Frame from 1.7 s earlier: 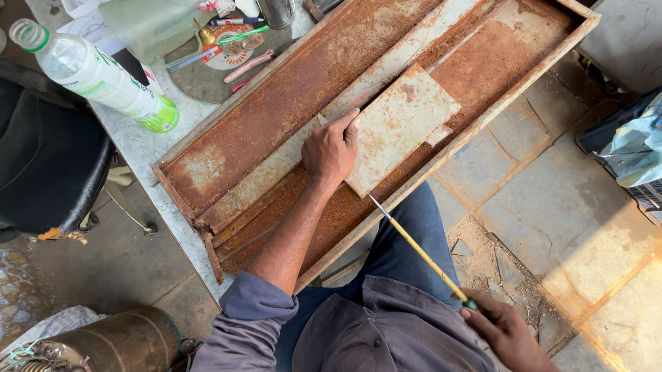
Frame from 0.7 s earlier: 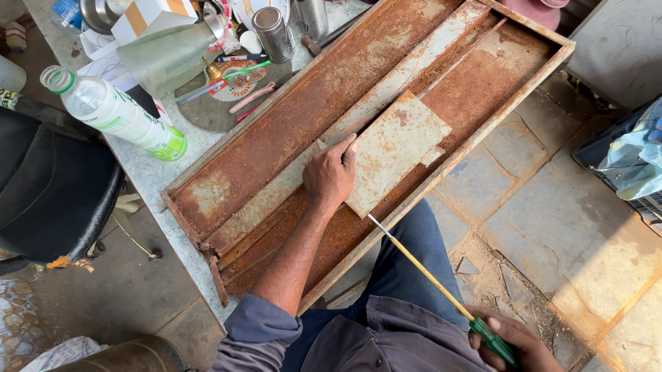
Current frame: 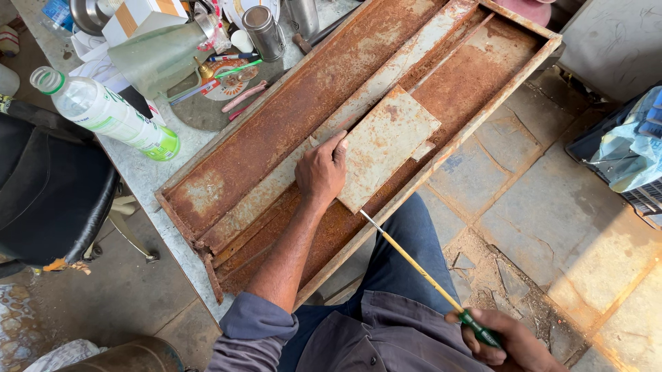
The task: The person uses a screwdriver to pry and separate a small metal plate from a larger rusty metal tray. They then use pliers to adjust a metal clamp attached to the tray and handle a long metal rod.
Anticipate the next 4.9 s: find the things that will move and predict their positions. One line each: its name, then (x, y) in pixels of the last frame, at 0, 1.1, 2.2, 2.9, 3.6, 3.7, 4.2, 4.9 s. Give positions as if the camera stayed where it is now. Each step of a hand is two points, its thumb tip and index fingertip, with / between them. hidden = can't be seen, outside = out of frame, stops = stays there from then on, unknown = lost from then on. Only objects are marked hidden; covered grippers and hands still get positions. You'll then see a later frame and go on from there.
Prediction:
long screwdriver with yellow shaft and green handle: (432, 281) (431, 285) (433, 276) (434, 272) (436, 273) (436, 270) (439, 267) (443, 276)
left hand: (346, 142)/(342, 133) (345, 142)/(338, 137) (352, 214)/(336, 136) (357, 212)/(338, 135) (359, 210)/(343, 130) (359, 212)/(344, 132) (364, 199)/(336, 135) (346, 197)/(335, 185)
right hand: (474, 307)/(454, 318) (478, 310)/(458, 320) (466, 323)/(469, 315) (469, 317)/(468, 299) (472, 320)/(473, 298) (474, 318)/(477, 295) (480, 308)/(485, 289) (480, 318)/(475, 301)

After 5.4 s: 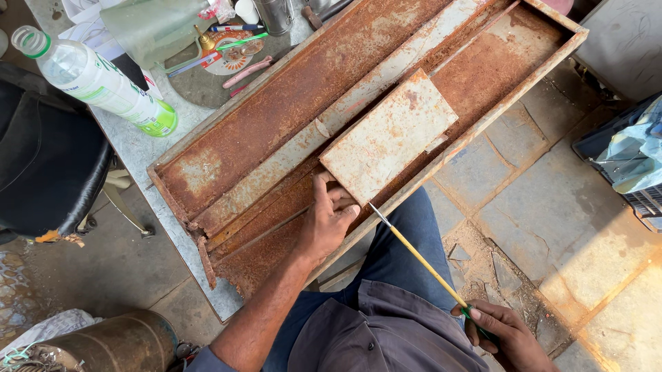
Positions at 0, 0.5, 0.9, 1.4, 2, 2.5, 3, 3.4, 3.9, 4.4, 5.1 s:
long screwdriver with yellow shaft and green handle: (432, 272) (436, 270) (421, 270) (417, 262) (425, 264) (428, 257) (428, 257) (434, 260) (445, 251) (458, 243) (479, 196)
small grey rusty metal cover plate: (389, 136) (388, 137) (377, 142) (374, 139) (373, 138) (381, 137) (382, 136) (383, 136) (383, 138) (381, 141) (373, 144)
left hand: (354, 206)/(335, 171) (356, 204)/(337, 174) (349, 202)/(334, 177) (346, 199)/(329, 171) (345, 199)/(327, 175) (349, 201)/(329, 173) (351, 199)/(333, 173) (351, 199)/(335, 173) (351, 200)/(334, 176) (349, 200)/(330, 170) (322, 176)/(312, 169)
right hand: (473, 309)/(457, 312) (467, 317)/(474, 296) (458, 301)/(446, 313) (452, 289)/(446, 292) (452, 308)/(452, 294) (450, 291)/(448, 288) (437, 280)/(449, 285) (433, 270)/(449, 277) (442, 255)/(451, 256) (456, 250)/(457, 243) (488, 209)/(483, 204)

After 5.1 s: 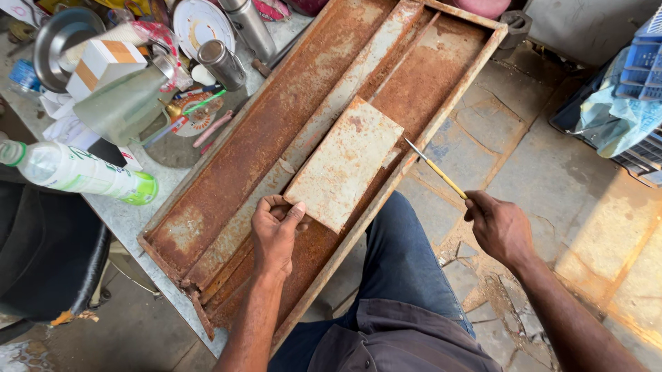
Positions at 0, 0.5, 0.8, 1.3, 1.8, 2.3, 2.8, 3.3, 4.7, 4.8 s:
long screwdriver with yellow shaft and green handle: (459, 192) (461, 195) (466, 195) (472, 193) (481, 191) (476, 190) (485, 179) (483, 181) (481, 176) (481, 176)
left hand: (301, 206)/(291, 201) (306, 212)/(288, 187) (304, 211)/(289, 189) (304, 213)/(289, 190) (306, 212)/(290, 189) (355, 204)/(301, 166) (356, 207)/(308, 160) (359, 208)/(308, 160) (358, 203)/(309, 158) (356, 202)/(309, 156)
right hand: (471, 202)/(465, 198) (467, 198)/(459, 195) (473, 195)/(460, 194) (477, 191)/(466, 190) (479, 186)/(468, 184) (475, 185)/(464, 187) (483, 181)/(473, 174) (471, 176)/(474, 180) (461, 169)/(463, 173) (463, 167)/(455, 163)

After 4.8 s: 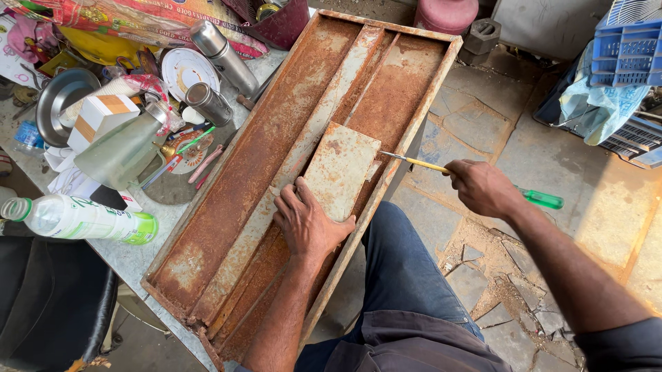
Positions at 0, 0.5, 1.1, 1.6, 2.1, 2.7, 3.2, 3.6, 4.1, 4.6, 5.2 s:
long screwdriver with yellow shaft and green handle: (468, 178) (523, 142) (493, 204) (413, 108) (388, 92) stops
small grey rusty metal cover plate: (334, 181) (337, 179) (320, 157) (215, 224) (198, 252) (195, 268) (195, 268) (195, 268) (195, 268) (195, 268) (204, 256)
long thin rusty metal rod: hidden hidden hidden (279, 269) (279, 269) (279, 269) (290, 272) (298, 272) (268, 301) (306, 258) (306, 258)
left hand: (350, 219)/(299, 180) (348, 216)/(297, 174) (335, 210)/(271, 167) (246, 256)/(187, 246) (231, 258)/(161, 258) (332, 279)/(325, 267) (365, 236)/(357, 231) (371, 228)/(365, 234) (308, 245)/(282, 225) (316, 326)/(300, 321) (263, 266)/(198, 250)
right hand: (449, 171)/(442, 168) (516, 169)/(500, 163) (493, 214)/(478, 201) (410, 110)/(408, 105) (385, 95)/(383, 88) (407, 152)/(402, 142) (408, 140)/(407, 134) (398, 148)/(395, 144) (313, 216)/(314, 224) (215, 129)/(210, 131) (350, 168)/(336, 159)

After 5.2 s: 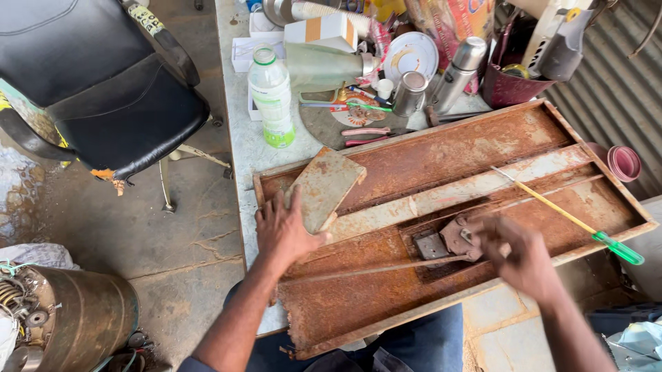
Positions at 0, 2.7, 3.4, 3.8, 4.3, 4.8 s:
large rusty metal tray: (443, 220) (443, 220) (443, 220) (428, 219) (429, 217) (415, 227)
long thin rusty metal rod: (372, 270) (372, 270) (374, 281) (361, 289) (368, 286) (348, 304)
left hand: (328, 241)/(293, 183) (328, 291)/(337, 267) (408, 335)/(394, 249) (395, 318)/(382, 263) (399, 323)/(382, 270) (382, 341)/(364, 288)
right hand: (478, 240)/(472, 223) outside (517, 267)/(524, 258) (560, 253)/(575, 241) (470, 178)/(475, 163) (432, 141)/(428, 127)

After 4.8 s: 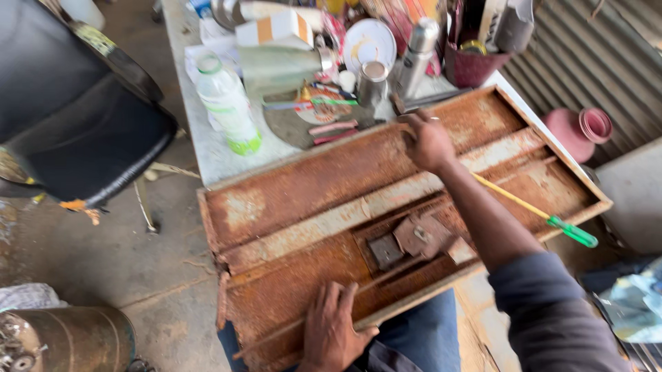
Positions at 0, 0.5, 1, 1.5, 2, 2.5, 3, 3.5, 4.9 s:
large rusty metal tray: (393, 217) (410, 216) (395, 219) (388, 225) stops
pliers with pink-red handles: (344, 129) (338, 130) (347, 106) (353, 289) (414, 336) (443, 341) (454, 294) (456, 262) (458, 261)
long thin rusty metal rod: (333, 304) (350, 305) (375, 307) (417, 311) (417, 311) (417, 311) (417, 311) (417, 311) (367, 289)
left hand: (376, 334)/(352, 284) (357, 284)/(335, 252) (356, 281)/(335, 257) (351, 277)/(359, 275) (430, 336)/(417, 323) (459, 360)/(445, 313) (444, 358)/(426, 303) (428, 354)/(420, 318) (389, 298)/(370, 231)
right hand: (400, 129)/(394, 115) (334, 113)/(337, 115) (360, 107)/(360, 91) (390, 342)/(381, 325) outside (436, 366)/(435, 328) (471, 342)/(456, 315) (467, 312)/(457, 290) (487, 295)/(496, 263)

